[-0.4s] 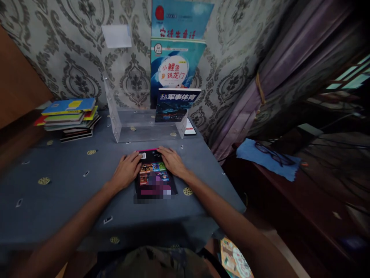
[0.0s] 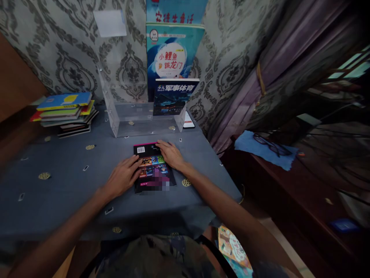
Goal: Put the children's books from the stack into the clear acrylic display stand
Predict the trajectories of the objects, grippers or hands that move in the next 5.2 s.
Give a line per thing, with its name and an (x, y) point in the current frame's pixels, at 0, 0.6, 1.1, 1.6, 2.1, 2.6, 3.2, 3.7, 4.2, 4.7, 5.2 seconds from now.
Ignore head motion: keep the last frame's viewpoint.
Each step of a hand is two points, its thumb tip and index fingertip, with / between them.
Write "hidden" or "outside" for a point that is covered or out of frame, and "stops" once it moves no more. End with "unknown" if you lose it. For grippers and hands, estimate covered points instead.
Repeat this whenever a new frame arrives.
magenta and black book: (153, 167) (151, 168) (151, 167) (151, 166) (152, 180) (150, 185) (150, 158) (152, 162) stops
left hand: (140, 169)/(143, 160) (141, 171)/(143, 162) (150, 166)/(154, 157) (140, 195)/(152, 187) (140, 223)/(152, 209) (122, 197)/(137, 184) (132, 144)/(132, 137) (137, 154)/(139, 147) (137, 154)/(139, 147) (137, 155)/(139, 149) (145, 197)/(152, 186)
right hand: (162, 150)/(153, 145) (173, 195)/(162, 188) (172, 197)/(163, 191) (164, 200)/(155, 193) (169, 222)/(161, 214) (179, 195)/(169, 184) (163, 149)/(164, 144) (142, 156)/(135, 145) (161, 150)/(154, 144) (169, 190)/(162, 187) (162, 191)/(152, 188)

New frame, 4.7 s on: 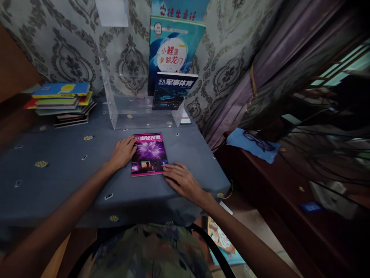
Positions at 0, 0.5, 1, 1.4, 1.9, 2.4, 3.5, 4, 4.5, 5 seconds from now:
magenta and black book: (149, 154) (150, 153) (150, 154) (149, 154) (150, 154) (150, 155) (149, 154) (149, 154) (152, 154) (155, 147)
left hand: (136, 146)/(138, 140) (144, 184)/(151, 175) (136, 160)/(138, 154) (138, 151)/(138, 143) (142, 145)/(141, 137) (148, 147)/(148, 138) (146, 143)/(143, 135) (138, 134)/(136, 133) unknown
right hand: (167, 178)/(160, 175) (160, 178)/(151, 176) (166, 159)/(163, 154) (158, 150)/(157, 143) (153, 143)/(154, 135) (153, 143)/(153, 135) (157, 154)/(161, 144) (157, 154)/(161, 143) (161, 151)/(164, 139) (165, 144)/(165, 135)

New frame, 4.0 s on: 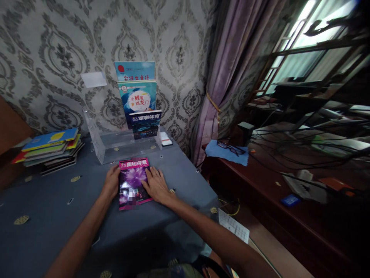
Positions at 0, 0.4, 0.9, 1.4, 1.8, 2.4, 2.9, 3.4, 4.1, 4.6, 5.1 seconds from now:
magenta and black book: (135, 182) (137, 182) (139, 174) (140, 161) (140, 160) (146, 133) (144, 107) (145, 121) (145, 123) stops
right hand: (142, 181)/(146, 169) (146, 177)/(148, 164) (148, 169)/(148, 161) (153, 159)/(151, 158) (153, 158)/(152, 157) unknown

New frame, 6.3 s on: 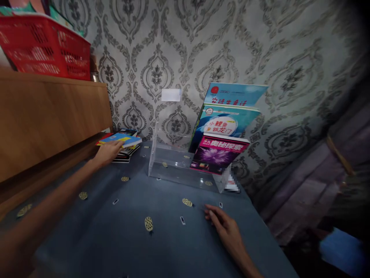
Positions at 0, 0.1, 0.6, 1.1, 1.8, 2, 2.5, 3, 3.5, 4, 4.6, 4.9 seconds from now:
blue book with yellow heart: (120, 141) (120, 146) (124, 196) (146, 214) (146, 210) (145, 210) (145, 212) (146, 214) (150, 223) (165, 203) (162, 218) (162, 218)
left hand: (122, 148)/(124, 145) (119, 157)/(124, 152) (125, 218)/(132, 212) (146, 220)/(150, 214) (131, 192)/(138, 189) (131, 192)/(138, 188) (121, 199)/(131, 196) (131, 239)/(135, 213) (132, 234)/(136, 218) (145, 190)/(133, 204) (148, 204)/(141, 214) (150, 196)/(154, 190)
right hand: (208, 210)/(203, 206) (208, 210)/(203, 206) (205, 211)/(202, 207) (176, 220)/(168, 214) (130, 207)/(134, 192) (147, 210)/(151, 194) (168, 213)/(167, 198) (168, 213)/(167, 200) (179, 222)/(172, 223) (174, 210)/(173, 207) (175, 204)/(177, 202) (160, 202)/(156, 192)

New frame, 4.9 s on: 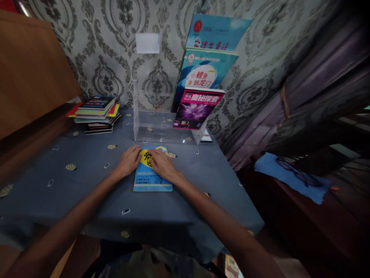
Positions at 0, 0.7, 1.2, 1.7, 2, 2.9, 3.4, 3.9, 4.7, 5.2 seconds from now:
blue book with yellow heart: (153, 168) (153, 169) (153, 168) (153, 169) (154, 170) (155, 170) (153, 169) (155, 166) (158, 170) (162, 165)
left hand: (141, 155)/(143, 151) (141, 156)/(143, 151) (141, 156)/(143, 151) (143, 166)/(146, 160) (145, 178)/(149, 171) (159, 191)/(159, 182) (145, 164)/(143, 154) (141, 156)/(138, 150) (146, 160)/(146, 152) (157, 165)/(146, 149)
right hand: (150, 158)/(145, 151) (161, 154)/(156, 149) (170, 177)/(163, 168) (168, 179)/(162, 171) (169, 185)/(162, 177) (176, 190)/(168, 184) (162, 171)/(159, 163) (163, 167)/(159, 157) (171, 163)/(165, 159) (172, 161)/(169, 154)

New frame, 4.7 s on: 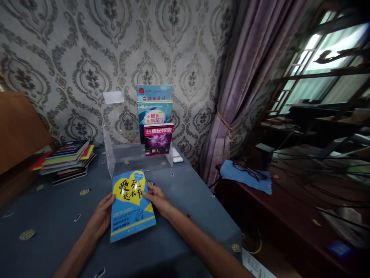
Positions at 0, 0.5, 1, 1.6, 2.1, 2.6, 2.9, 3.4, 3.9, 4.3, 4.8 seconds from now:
blue book with yellow heart: (131, 204) (131, 198) (131, 190) (159, 133) (160, 132) (160, 136) stops
left hand: (119, 197)/(120, 187) (127, 199)/(118, 185) unknown
right hand: (141, 193)/(138, 190) (142, 191)/(140, 184) (147, 193)/(144, 185) (172, 139)/(169, 131) unknown

